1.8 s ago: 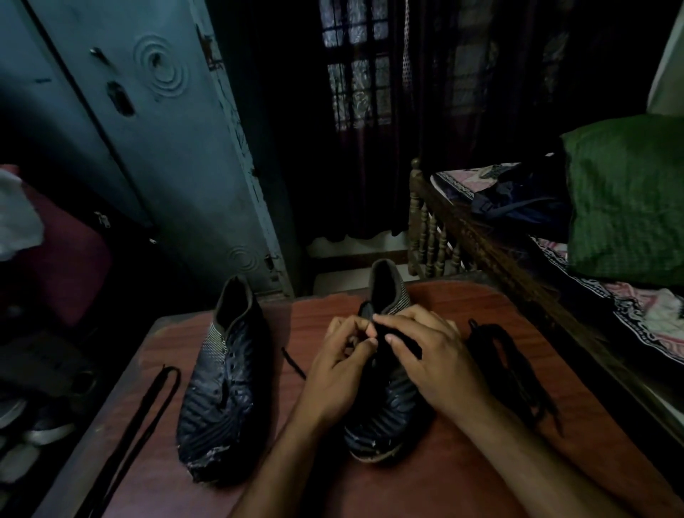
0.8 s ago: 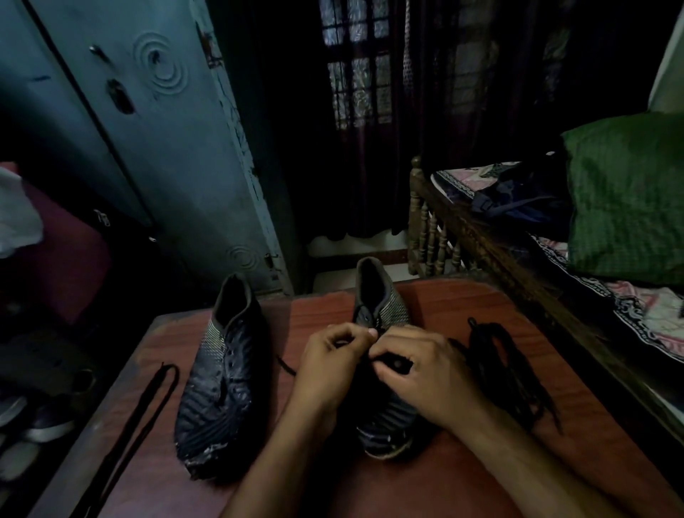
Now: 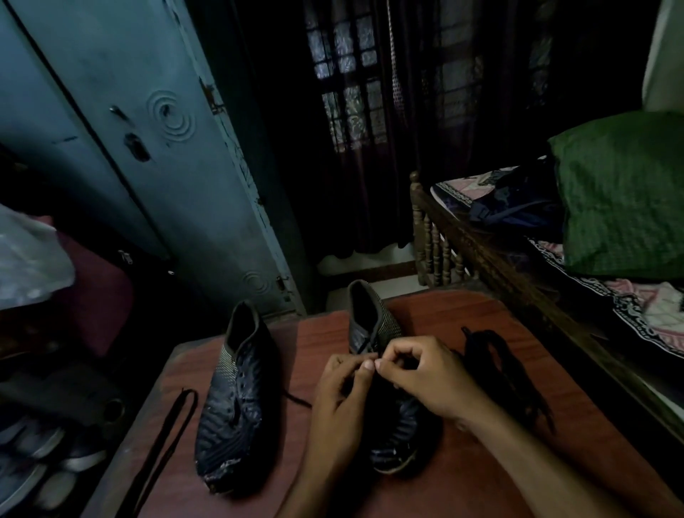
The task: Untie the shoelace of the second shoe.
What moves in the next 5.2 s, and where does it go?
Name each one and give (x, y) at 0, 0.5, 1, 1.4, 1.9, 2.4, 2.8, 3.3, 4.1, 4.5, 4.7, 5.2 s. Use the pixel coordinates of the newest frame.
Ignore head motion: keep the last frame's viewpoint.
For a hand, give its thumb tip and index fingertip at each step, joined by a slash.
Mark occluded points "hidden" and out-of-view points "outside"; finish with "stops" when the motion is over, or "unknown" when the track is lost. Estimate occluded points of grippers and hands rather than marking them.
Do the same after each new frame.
black shoelace threaded in a shoe: (374, 362) (376, 357) (373, 362) (375, 357) (373, 367) (378, 359) (376, 362) (347, 349) (345, 346) (354, 348) (352, 350) (369, 352)
left hand: (371, 361)/(387, 358) (376, 362)/(379, 366) (366, 355)/(380, 375) (378, 368)/(378, 374) (373, 357)/(379, 383) (387, 378)/(386, 384) (371, 363)/(370, 361) (284, 346)/(301, 336) (294, 368)/(300, 334) (315, 401)/(340, 364) (313, 394)/(338, 364) (374, 376)/(375, 344)
right hand: (374, 363)/(386, 376) (375, 348)/(384, 371) (366, 368)/(385, 385) (372, 343)/(388, 377) (367, 378)/(381, 393) (375, 343)/(383, 373) (377, 365)/(388, 384) (400, 319)/(403, 340) (383, 361)/(387, 356) (378, 361)/(380, 353) (378, 363)/(377, 353) (379, 356)/(377, 357)

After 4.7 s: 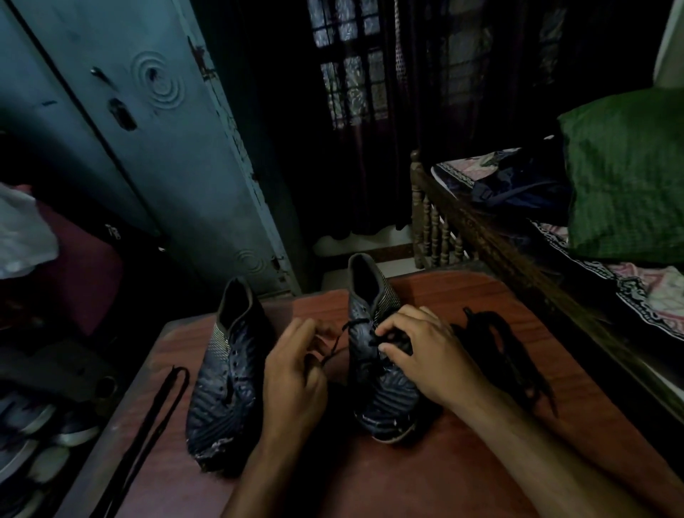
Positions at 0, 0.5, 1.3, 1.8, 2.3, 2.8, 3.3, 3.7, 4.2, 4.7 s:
black football shoe: (379, 352) (379, 353) (377, 354) (376, 354) (367, 353) (370, 345) (371, 341) (372, 340) (366, 337) (362, 337)
black shoelace threaded in a shoe: (351, 329) (368, 332) (371, 335) (371, 337) (357, 338) (364, 330) (362, 328) (362, 333) (357, 337) (356, 334)
left hand: (309, 374)/(335, 343) (372, 356)/(374, 323) (364, 347)/(361, 346) (366, 351)/(362, 347) (358, 347)/(357, 340) (353, 339)/(355, 347) (351, 348)/(354, 356) (355, 353)/(358, 358) (343, 321)/(358, 344) (353, 332)/(359, 341)
right hand: (377, 343)/(376, 333) (378, 336)/(376, 337) (380, 346)/(377, 331) (377, 338)/(380, 336) (362, 359)/(360, 351) (373, 344)/(374, 329) (374, 338)/(374, 329) (374, 338)/(370, 336) (362, 364)/(363, 362) (361, 377)/(356, 371)

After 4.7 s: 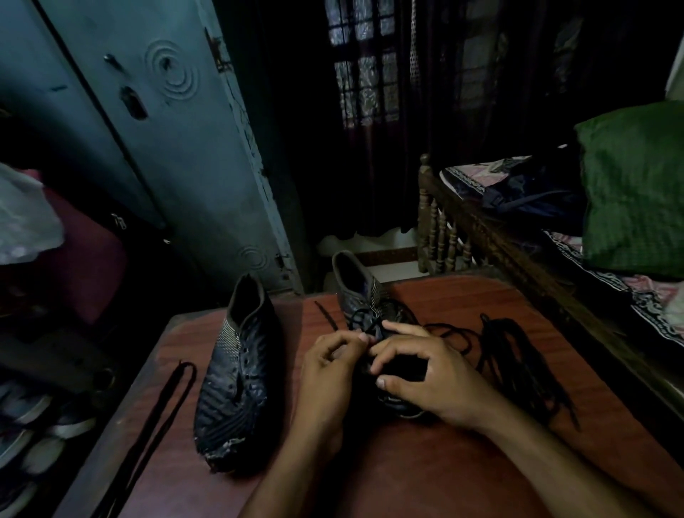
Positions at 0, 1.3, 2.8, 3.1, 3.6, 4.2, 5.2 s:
black shoelace threaded in a shoe: (373, 336) (382, 339) (417, 319) (428, 311) (398, 316) (370, 339) (381, 329)
left hand: (370, 335)/(376, 343) (379, 351)/(380, 359) (362, 350)/(366, 333) (366, 348)/(371, 320) (397, 348)/(382, 299) (319, 341)/(335, 323) (364, 357)/(365, 317)
right hand: (378, 381)/(374, 375) (393, 347)/(383, 331) (422, 316)/(435, 324) (433, 311)/(443, 318) (398, 323)/(404, 322) (392, 341)/(389, 331) (381, 336)/(390, 334)

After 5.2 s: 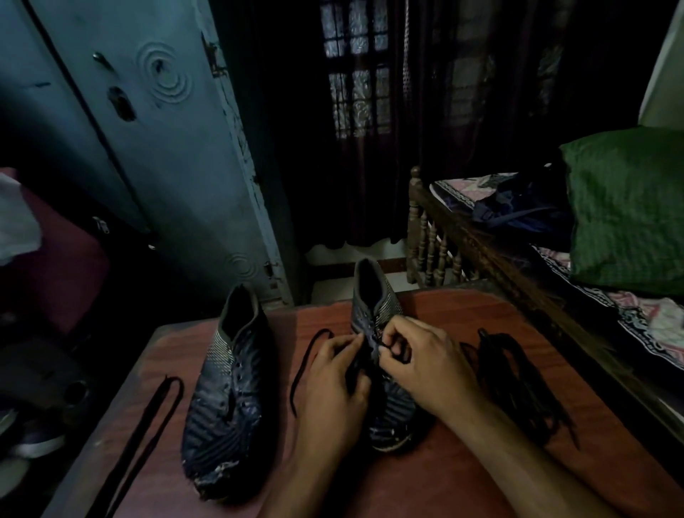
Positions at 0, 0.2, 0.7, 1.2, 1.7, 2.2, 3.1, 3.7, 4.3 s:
black football shoe: (383, 359) (383, 360) (385, 362) (387, 361) (386, 361) (389, 356) (398, 358) (401, 357) (404, 359)
black shoelace threaded in a shoe: (382, 344) (382, 346) (371, 340) (380, 357) (380, 360) (376, 367) (390, 361) (384, 370) (389, 366)
left hand: (363, 372)/(363, 331) (364, 373)/(367, 331) (366, 369)/(369, 335) (368, 370)/(367, 334) (366, 374)/(364, 337) (371, 366)/(374, 347) (394, 370)/(393, 383) (385, 356)/(391, 378) (400, 376)/(392, 402)
right hand: (381, 351)/(391, 349) (388, 347)/(391, 344) (368, 350)/(366, 331) (390, 347)/(375, 333) (380, 360)/(381, 361) (373, 389)/(376, 394) (388, 340)/(390, 363) (373, 386)/(376, 398) (383, 359)/(393, 378)

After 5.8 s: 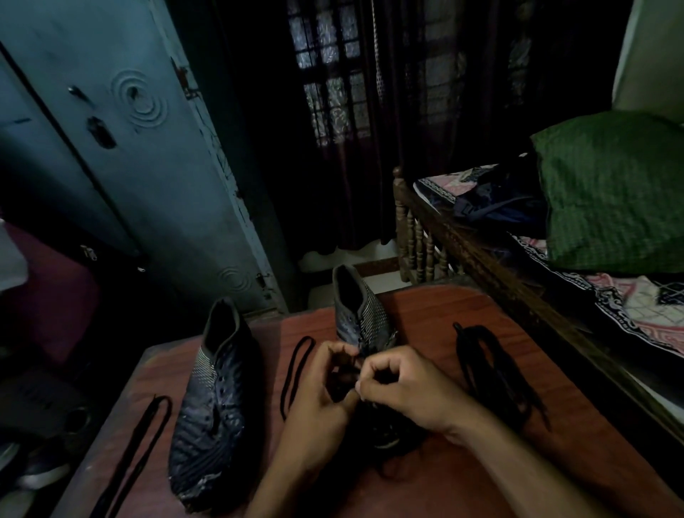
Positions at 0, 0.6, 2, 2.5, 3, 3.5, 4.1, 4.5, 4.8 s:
black football shoe: (372, 361) (371, 361) (370, 363) (361, 359) (364, 384) (399, 432) (423, 512) (423, 517) outside
black shoelace threaded in a shoe: (357, 374) (417, 335) (362, 372) (357, 376) (361, 399) (402, 450) outside outside outside
left hand: (367, 394)/(363, 361) (362, 381)/(348, 337) (359, 384)/(355, 366) (350, 374)/(356, 361) (359, 413)/(360, 411) (397, 504)/(402, 450) outside outside outside
right hand: (353, 384)/(362, 398) (416, 305)/(417, 325) (362, 370)/(366, 373) (354, 391)/(367, 380) (374, 421)/(364, 400) outside/(404, 494) outside outside outside

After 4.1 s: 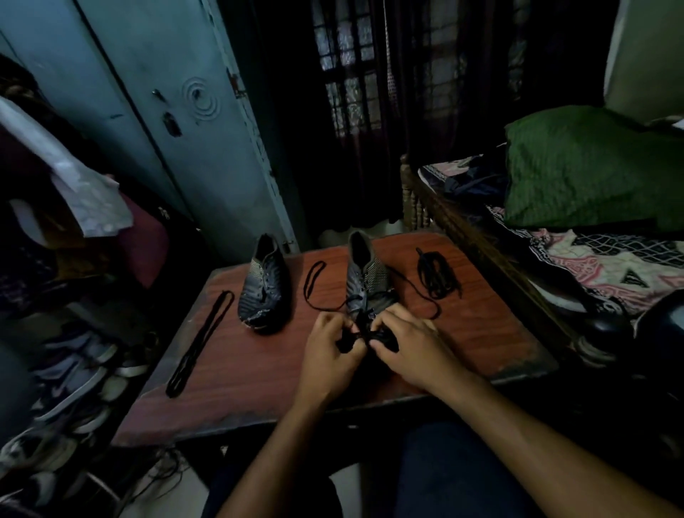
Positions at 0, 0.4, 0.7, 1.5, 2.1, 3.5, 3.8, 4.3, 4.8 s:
black football shoe: (370, 301) (370, 305) (367, 308) (367, 310) (373, 314) (376, 319) (371, 313) (371, 310) (374, 320)
black shoelace threaded in a shoe: (363, 320) (366, 322) (365, 328) (373, 332) (371, 324) (364, 326) (366, 323) (390, 322) (417, 316)
left hand: (360, 339)/(356, 336) (349, 326)/(338, 314) (352, 330)/(347, 328) (366, 335)/(361, 316) (374, 355)/(377, 353) (338, 325)/(338, 341) (359, 322)/(358, 332) (372, 337)/(384, 313) (362, 327)/(358, 338)
right hand: (369, 340)/(373, 330) (373, 351)/(374, 339) (379, 355)/(376, 345) (372, 354)/(377, 359) (369, 314)/(384, 355) (387, 321)/(398, 328) (369, 345)/(381, 327) (386, 321)/(392, 336) (418, 292)/(422, 311)

